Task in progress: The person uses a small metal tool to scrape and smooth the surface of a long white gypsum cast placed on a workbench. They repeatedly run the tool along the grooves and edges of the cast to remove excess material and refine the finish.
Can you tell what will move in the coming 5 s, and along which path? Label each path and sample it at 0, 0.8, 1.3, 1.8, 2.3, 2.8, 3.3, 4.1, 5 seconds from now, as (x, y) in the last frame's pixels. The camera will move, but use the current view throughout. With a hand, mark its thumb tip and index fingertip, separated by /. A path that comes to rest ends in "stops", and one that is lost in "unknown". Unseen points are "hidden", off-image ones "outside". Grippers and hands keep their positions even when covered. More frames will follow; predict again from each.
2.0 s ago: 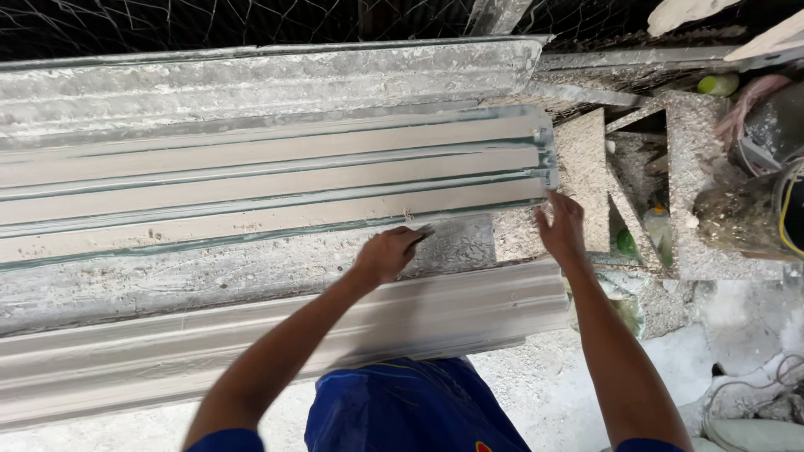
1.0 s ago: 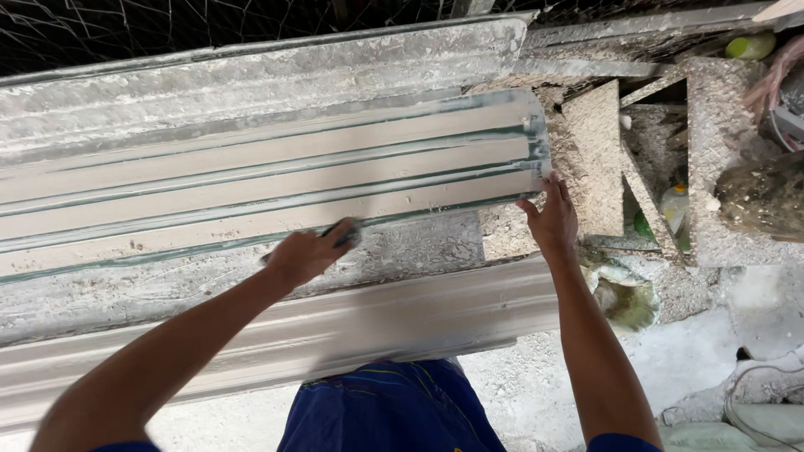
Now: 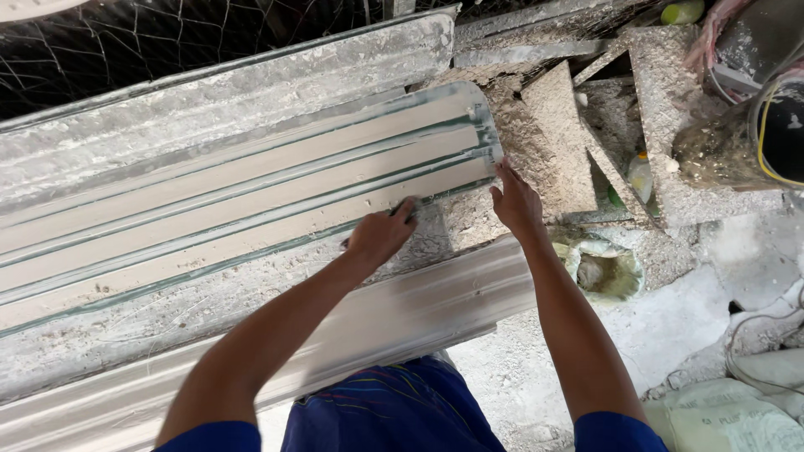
small metal scraper with purple and yellow handle: (391, 217) (447, 205) (472, 196) (454, 211) (455, 210) (481, 206) (488, 207) (478, 174) (472, 147)
left hand: (392, 235)/(409, 223) (440, 219)/(458, 209) (472, 211)/(476, 200) (455, 229)/(469, 207) (453, 235)/(465, 208) (496, 219)/(490, 196) (504, 223)/(499, 200) (504, 187)/(490, 174) (489, 159)/(484, 152)
right hand: (492, 192)/(499, 169) (508, 195)/(502, 173) (520, 204)/(521, 168) (514, 222)/(515, 211) (512, 200)/(504, 194) (504, 173)/(478, 176) (507, 172)/(479, 180) (496, 173)/(478, 173) (486, 196)/(484, 200)

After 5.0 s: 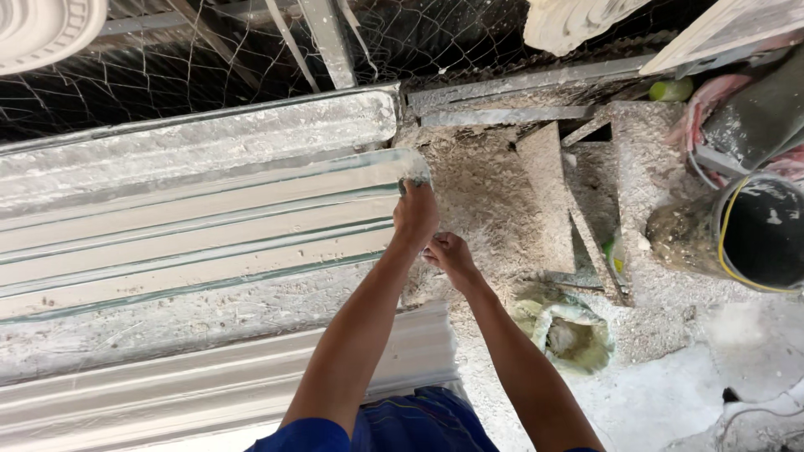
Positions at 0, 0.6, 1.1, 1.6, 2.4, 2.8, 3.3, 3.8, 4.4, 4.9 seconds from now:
small metal scraper with purple and yellow handle: (411, 193) (411, 182) (408, 175) (406, 171) (423, 219) (418, 211) (415, 226) (425, 219) (421, 191) (423, 196)
left hand: (425, 208)/(423, 200) (428, 200)/(424, 193) (421, 173)/(416, 172) (409, 181)/(418, 165) (428, 244)/(429, 231) (425, 233)/(424, 222) (427, 231)/(424, 219) (437, 222)/(433, 211) (438, 202)/(433, 197) (432, 192)/(428, 181)
right hand: (426, 241)/(427, 245) (428, 240)/(427, 242) (427, 240)/(427, 243) (429, 238)/(428, 242) (435, 243)/(427, 236) (443, 252)/(436, 242) (441, 249)/(435, 243) (435, 246)/(428, 242) stops

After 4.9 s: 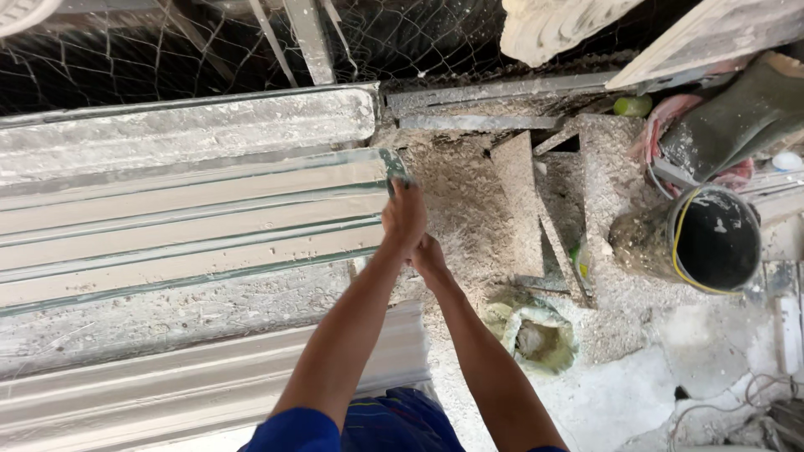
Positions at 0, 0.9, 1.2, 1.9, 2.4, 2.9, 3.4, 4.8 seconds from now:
small metal scraper with purple and yellow handle: (401, 191) (439, 245) (425, 262) (419, 214) (409, 173) (397, 168) (279, 307) outside
left hand: (411, 186)/(406, 176) (435, 255)/(447, 239) (297, 215)/(289, 206) (278, 210)/(258, 187) (279, 209)/(260, 185) (275, 204)/(255, 180) (218, 276)/(185, 248) outside
right hand: (405, 240)/(405, 248) (449, 263)/(434, 263) (436, 280)/(431, 271) (426, 229)/(428, 225) (417, 186)/(418, 184) (400, 187)/(399, 182) (279, 333)/(289, 344) outside

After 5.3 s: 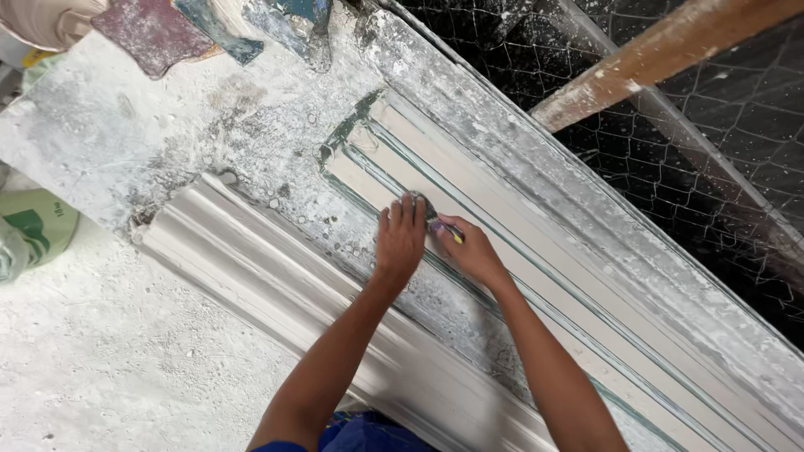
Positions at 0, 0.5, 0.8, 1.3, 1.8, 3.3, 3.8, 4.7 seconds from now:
small metal scraper with purple and yellow handle: (433, 221) (418, 212) (396, 181) (390, 176) (392, 185) (400, 187) (442, 233) (498, 270)
left hand: (420, 223)/(418, 195) (401, 203)/(397, 177) (384, 188)/(381, 161) (379, 183)/(381, 157) (378, 181)/(380, 156) (391, 189)/(417, 212) (430, 226)/(448, 254) (489, 276)/(503, 294)
right hand: (437, 227)/(437, 212) (416, 212)/(419, 198) (398, 195)/(403, 184) (396, 190)/(401, 178) (390, 188)/(397, 177) (534, 354)/(563, 341) (538, 359)/(562, 349) (543, 360)/(562, 349)

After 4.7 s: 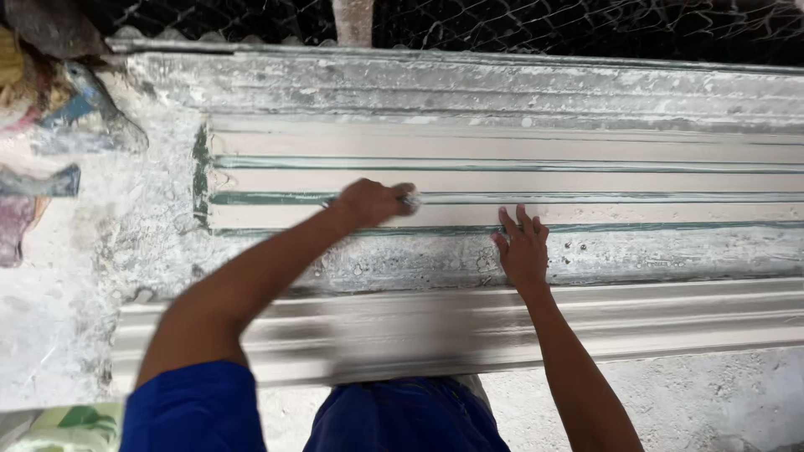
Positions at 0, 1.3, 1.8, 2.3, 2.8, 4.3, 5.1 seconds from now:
small metal scraper with purple and yellow handle: (389, 201) (436, 204) (459, 204) (519, 202) (522, 202) (547, 202) (576, 204)
left hand: (386, 212)/(411, 215) (426, 215)/(467, 212) (446, 213)/(485, 214) (501, 214)/(531, 218) (514, 212)/(533, 217) (543, 209)/(563, 213) (562, 211)/(597, 213)
right hand: (491, 235)/(500, 213) (572, 232)/(602, 198) (589, 244)/(614, 205) (598, 244)/(622, 205) (592, 243)/(619, 203) (608, 238)/(635, 199) (672, 233)/(682, 200)

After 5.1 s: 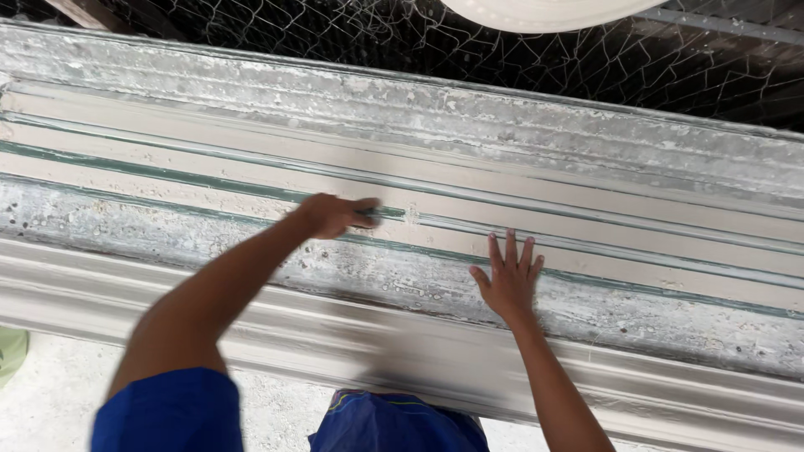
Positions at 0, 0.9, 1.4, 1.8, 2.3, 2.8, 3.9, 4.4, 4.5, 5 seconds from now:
small metal scraper with purple and yellow handle: (357, 215) (372, 214) (374, 217) (383, 220) (393, 215) (426, 229) (435, 229) (444, 231) (447, 226) (469, 232)
left hand: (340, 219)/(380, 229) (367, 225)/(401, 235) (366, 225)/(397, 237) (374, 226)/(405, 238) (381, 224)/(417, 230) (413, 241)/(449, 245) (427, 235)/(460, 244) (434, 235)/(465, 246) (435, 235)/(466, 245) (458, 237)/(486, 250)
right hand: (470, 267)/(491, 235) (467, 263)/(486, 235) (464, 262)/(483, 233) (462, 262)/(482, 233) (506, 271)/(530, 241) (555, 281)/(564, 254) (563, 283)/(578, 255) (559, 281)/(574, 253) (560, 280)/(575, 252) (569, 285)/(584, 257)

